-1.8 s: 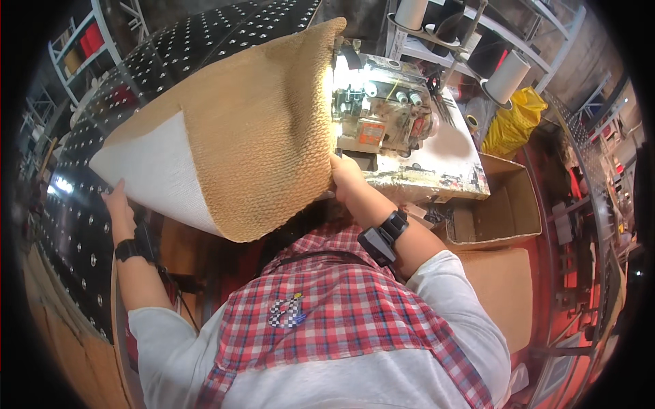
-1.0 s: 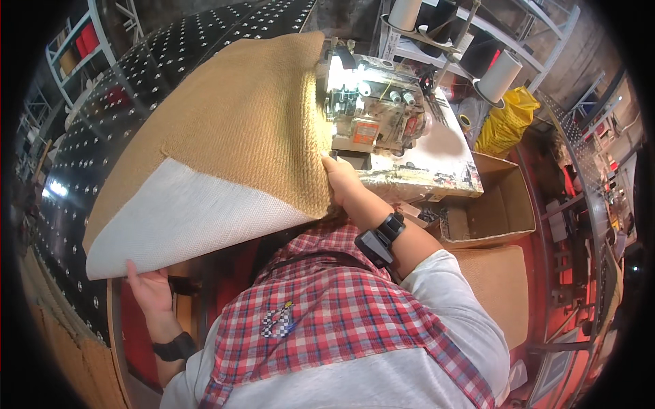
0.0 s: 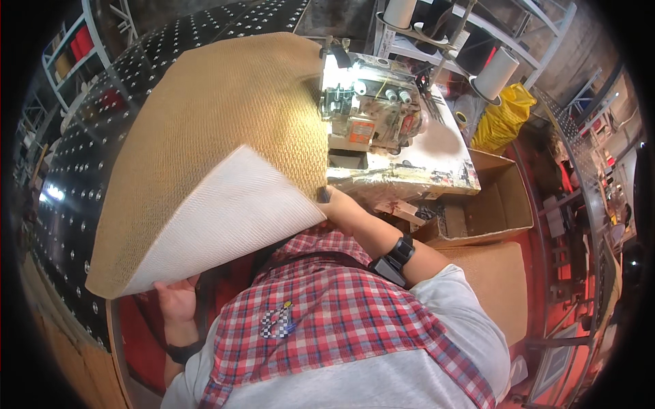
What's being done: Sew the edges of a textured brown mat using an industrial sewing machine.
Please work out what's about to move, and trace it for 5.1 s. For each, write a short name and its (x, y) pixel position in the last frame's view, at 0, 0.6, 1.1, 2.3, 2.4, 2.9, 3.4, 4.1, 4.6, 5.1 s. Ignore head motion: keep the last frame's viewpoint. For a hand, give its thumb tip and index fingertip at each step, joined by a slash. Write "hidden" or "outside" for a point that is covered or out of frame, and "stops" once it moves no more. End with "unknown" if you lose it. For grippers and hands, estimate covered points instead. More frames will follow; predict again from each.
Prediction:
textured brown mat with white backing: (220, 148) (234, 144) (233, 126) (239, 76) (239, 76) (234, 85) (219, 82) (221, 80) stops
small dark thread snips: (323, 194) (322, 200) (325, 185) (378, 166) (380, 168) (367, 172) (345, 156) (308, 116) (308, 116) (321, 120)
left hand: (153, 287)/(162, 249) (124, 239)/(142, 218) (141, 177)/(150, 166) (173, 103)/(171, 113) (172, 108)/(167, 114) (269, 164)/(279, 139) (285, 110)/(290, 106) (298, 105)/(301, 102) (299, 105)/(302, 103) (287, 101)/(293, 105)
right hand: (307, 204)/(311, 200) (306, 205)/(306, 202) (311, 185)/(309, 185) (369, 161)/(364, 166) (371, 163)/(366, 169) (365, 152)/(366, 156) (342, 143)/(340, 147) (316, 106)/(304, 118) (314, 108)/(304, 116) (312, 123)/(326, 118)

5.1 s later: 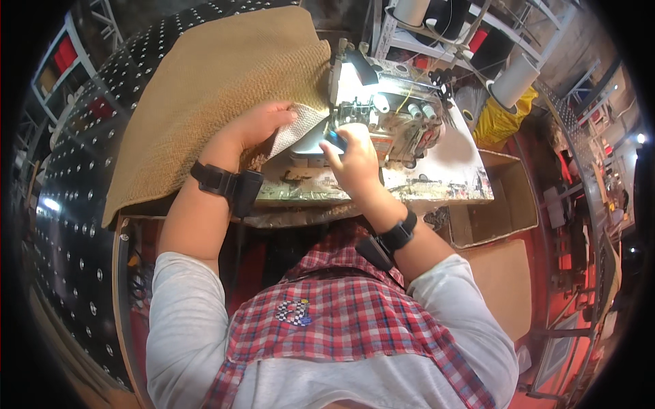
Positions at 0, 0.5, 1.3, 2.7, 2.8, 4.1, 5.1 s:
textured brown mat with white backing: (215, 92) (148, 201) (207, 224) (515, 301) (514, 300) (503, 300) (503, 300)
small dark thread snips: (336, 140) (291, 95) (275, 35) (526, 321) (526, 319) hidden (391, 240)
left hand: (295, 118)/(301, 121) (169, 287)/(181, 255) (100, 338)/(65, 239) (487, 268)/(493, 262) (486, 264)/(491, 258) unknown
right hand: (325, 144)/(341, 137) (272, 95)/(282, 102) (294, 38)/(293, 37) (526, 326)/(530, 321) (526, 324)/(530, 319) (466, 304)/(470, 300) (385, 247)/(389, 243)

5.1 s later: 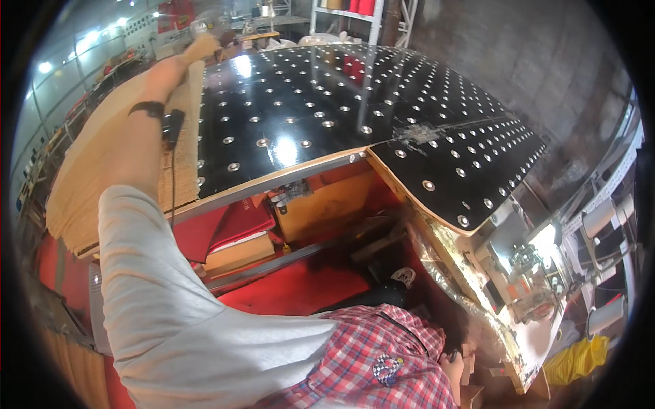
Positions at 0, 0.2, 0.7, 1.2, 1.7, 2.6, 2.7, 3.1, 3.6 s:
textured brown mat with white backing: (107, 143) (156, 129) (368, 187) (408, 220) (417, 236) (440, 224) (445, 223) (447, 220) (441, 216)
small dark thread snips: (453, 355) (454, 332) (468, 253) (482, 261) (492, 284) (478, 294) (476, 294) (477, 293) (470, 297)
left hand: (189, 64)/(185, 66) (309, 80)/(305, 81) (450, 234)/(456, 224) (220, 187)/(219, 198) (227, 194)/(242, 196) (277, 195)/(287, 197) (281, 188)/(290, 190) (296, 201)/(333, 190) (368, 254)/(382, 235)
right hand: (445, 356)/(449, 356) (446, 328)/(444, 331) (469, 243)/(460, 240) (476, 252)/(474, 251) (487, 276)/(486, 271) (476, 285)/(472, 283) (474, 286)/(469, 283) (473, 284)/(469, 283) (469, 287)/(464, 287)

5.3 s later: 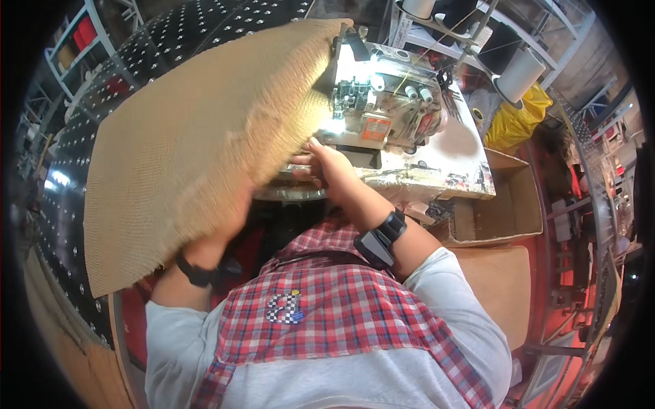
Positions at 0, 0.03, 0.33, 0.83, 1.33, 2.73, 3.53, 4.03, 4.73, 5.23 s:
textured brown mat with white backing: (200, 148) (203, 150) (215, 172) (230, 145) (218, 167) (219, 162) (234, 168) (237, 132) (232, 92) (222, 79)
small dark thread snips: hidden hidden (347, 162) (338, 165) (342, 159) (332, 204) (337, 196) (357, 181) (399, 175) (425, 172)
left hand: (243, 183)/(235, 154) (254, 205)/(245, 175) (191, 259)/(184, 237) (112, 169)/(113, 171) (112, 276)/(118, 260) (180, 276)/(176, 248) (225, 308)/(215, 247) (227, 200)/(212, 177) (249, 120)/(243, 99) (252, 91)/(249, 72)
right hand: (311, 147)/(303, 154) (308, 145)/(298, 149) (331, 161)/(323, 164) (325, 163)/(318, 170) (327, 153)/(318, 158) (311, 212)/(320, 202) (322, 196)/(320, 195) (348, 180)/(346, 184) (522, 149)/(527, 151) (416, 168)/(422, 174)

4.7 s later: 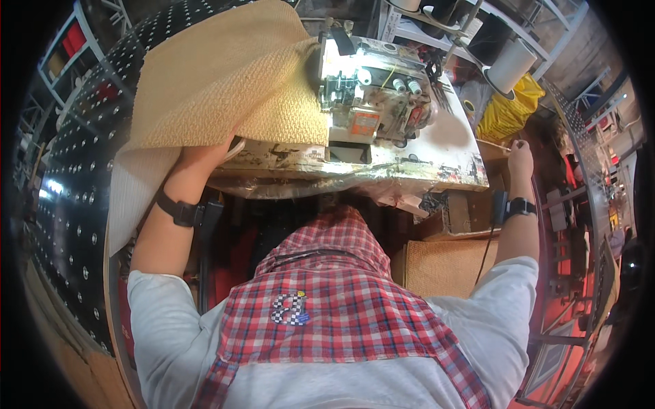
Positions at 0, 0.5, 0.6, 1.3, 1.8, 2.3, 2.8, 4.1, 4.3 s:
textured brown mat with white backing: (220, 92) (210, 79) (217, 77) (218, 139) (215, 149) (194, 176) (205, 163) (202, 87) (198, 84)
small dark thread snips: (390, 170) (417, 166) (384, 168) (332, 147) (330, 144) (327, 160) (324, 179) (418, 165) (432, 163)
left hand: (237, 119)/(231, 98) (240, 90)/(236, 71) (248, 100)/(246, 78) (115, 194)/(133, 180) (127, 172)/(136, 167) (155, 289)/(158, 261) (187, 253)/(182, 229) (214, 106)/(206, 91) (218, 101)/(210, 88)
right hand: (515, 141)/(521, 143) (408, 162)/(414, 168) (371, 168)/(373, 176) (318, 146)/(312, 152) (318, 141)/(310, 146) (314, 159)/(315, 163) (310, 178)/(309, 178) (499, 159)/(506, 156) (422, 161)/(428, 164)

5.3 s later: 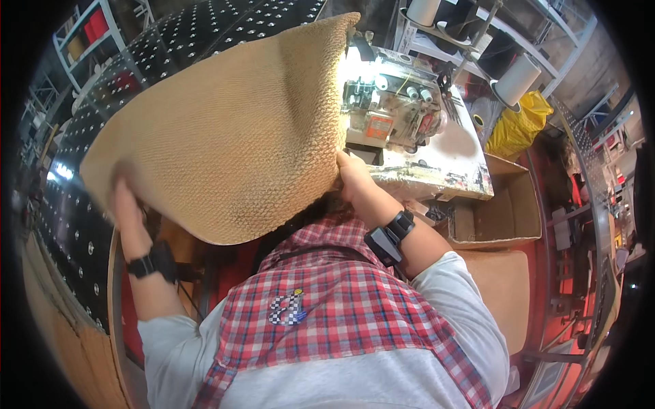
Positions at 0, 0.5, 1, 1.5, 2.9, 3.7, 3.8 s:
textured brown mat with white backing: (230, 138) (237, 135) (227, 155) (231, 147) (244, 128) (255, 96) (255, 96)
small dark thread snips: (347, 152) (346, 144) (340, 156) (334, 195) (334, 190) (341, 158) (342, 158)
left hand: (124, 172)/(117, 166) (136, 179)/(139, 173) (147, 265)/(143, 246) (178, 259)/(171, 239) (133, 194)/(147, 176) (169, 120)/(178, 114) (170, 118)/(179, 111)
right hand: (335, 146)/(326, 152) (333, 139)/(324, 145) (329, 152)/(323, 158) (317, 199)/(328, 187) (321, 191)/(321, 187) (328, 156)/(327, 164) (329, 156)/(328, 165)

